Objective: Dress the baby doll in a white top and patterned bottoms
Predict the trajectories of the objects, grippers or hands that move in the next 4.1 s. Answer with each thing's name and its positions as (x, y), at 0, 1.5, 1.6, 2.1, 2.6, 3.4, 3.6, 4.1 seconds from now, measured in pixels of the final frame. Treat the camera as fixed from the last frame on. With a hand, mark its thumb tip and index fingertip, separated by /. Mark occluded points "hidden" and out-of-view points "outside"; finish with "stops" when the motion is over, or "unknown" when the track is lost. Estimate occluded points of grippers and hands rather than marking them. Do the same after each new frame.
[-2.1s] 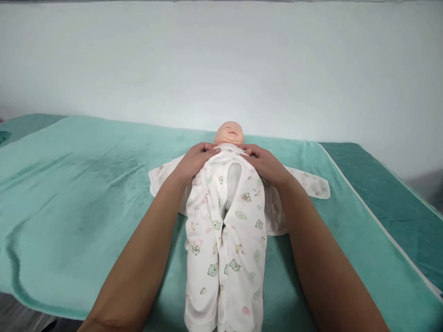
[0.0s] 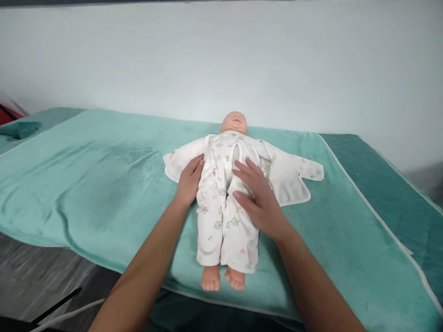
left hand: (204, 161)/(208, 155) (186, 277)/(182, 273) (187, 278)/(183, 273) (203, 269)/(204, 251) (219, 268)/(218, 252) (193, 262)/(198, 258) (195, 206)/(199, 193) (216, 188)/(219, 179)
right hand: (234, 194)/(229, 173) (220, 306)/(203, 309) (235, 303)/(222, 297) (237, 272)/(245, 263) (256, 282)/(260, 286) (260, 274)/(256, 271) (267, 212)/(259, 201) (250, 200)/(245, 197)

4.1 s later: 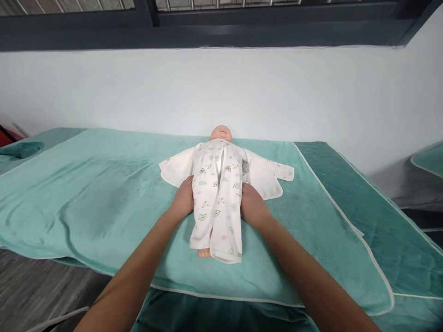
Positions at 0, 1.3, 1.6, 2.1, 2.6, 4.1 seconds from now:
white long-sleeved baby top: (248, 170) (249, 172) (246, 174) (240, 174) (224, 168) (208, 163)
left hand: (204, 191)/(207, 183) (192, 195)/(192, 202) (181, 195)/(187, 196) (173, 188)/(176, 183) (176, 187)/(180, 184) (176, 167)/(176, 175)
right hand: (233, 200)/(230, 198) (242, 206)/(239, 214) (258, 196)/(249, 196) (261, 170)/(264, 174) (233, 195)/(235, 184) (222, 146)/(221, 141)

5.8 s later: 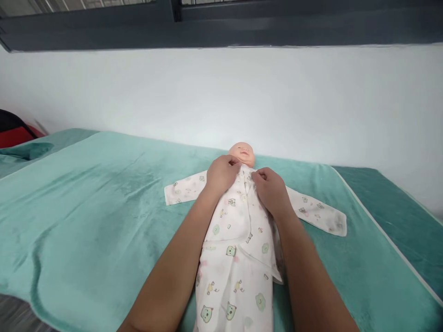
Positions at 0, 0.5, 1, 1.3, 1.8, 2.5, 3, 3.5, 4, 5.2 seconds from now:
right hand: (255, 172)/(256, 179) (247, 163)/(246, 166) (244, 166)/(241, 168) (243, 166)/(244, 165) (242, 171)/(242, 170) (247, 168)/(242, 168) (245, 172)/(242, 168) (245, 172)/(244, 170) (244, 172)/(243, 169) (243, 171)/(247, 187)

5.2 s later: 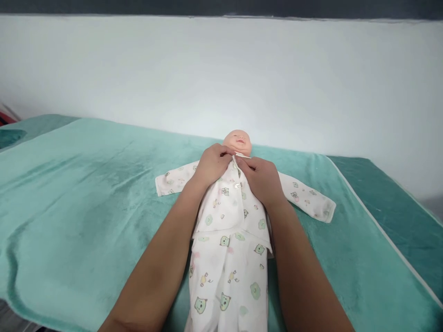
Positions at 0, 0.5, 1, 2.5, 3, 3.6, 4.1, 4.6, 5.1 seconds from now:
left hand: (229, 154)/(237, 154) (225, 161)/(236, 156) (234, 162)/(246, 154) (236, 165)/(237, 164) (236, 165)/(236, 168) (242, 165)/(237, 173) (232, 171)/(234, 171) (233, 169)/(233, 169) (231, 170)/(234, 162)
right hand: (240, 158)/(243, 176) (232, 174)/(243, 174) (243, 169)/(244, 173) (245, 169)/(244, 170) (241, 172)/(240, 167) (238, 176)/(238, 170) (235, 177)/(237, 168) (236, 175)/(240, 169) (236, 177)/(242, 176)

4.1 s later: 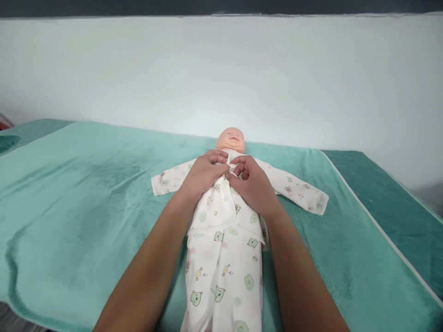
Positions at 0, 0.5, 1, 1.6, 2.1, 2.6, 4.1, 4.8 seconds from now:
left hand: (226, 168)/(228, 168) (227, 166)/(227, 167) (225, 167)/(228, 160) (229, 163)/(240, 155) (230, 165)/(240, 163) (229, 159)/(230, 165) (234, 182)/(229, 182) (233, 183)/(229, 181)
right hand: (229, 174)/(231, 165) (230, 172)/(233, 166) (229, 174)/(235, 173) (242, 183)/(248, 184) (238, 183)/(240, 183) (241, 186)/(241, 189) (236, 176)/(239, 181) (234, 184)/(236, 181)

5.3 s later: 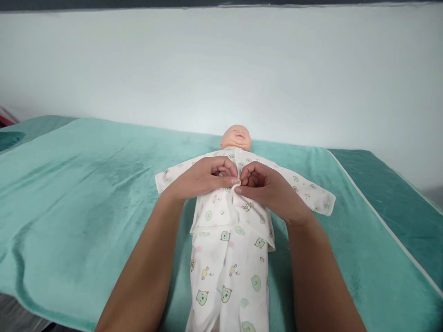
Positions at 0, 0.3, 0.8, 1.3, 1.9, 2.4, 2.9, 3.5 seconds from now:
white patterned baby pants: (229, 269) (229, 269) (229, 269) (229, 269) (229, 269) (229, 269) (229, 269) (230, 255)
white long-sleeved baby top: (233, 191) (233, 191) (233, 191) (234, 188) (232, 177) (233, 184) (233, 183) (239, 189)
left hand: (239, 181)/(236, 179) (239, 183)/(233, 178) (237, 188)/(235, 182) (205, 164)/(207, 165) (166, 182)/(167, 168) (150, 178)/(155, 169) (166, 221)/(171, 212) (199, 331)/(193, 309)
right hand: (236, 187)/(243, 182) (236, 188)/(243, 182) (240, 178)/(244, 176) (238, 201)/(241, 202) (262, 214)/(252, 211) (286, 194)/(283, 179) (315, 210)/(308, 189) outside

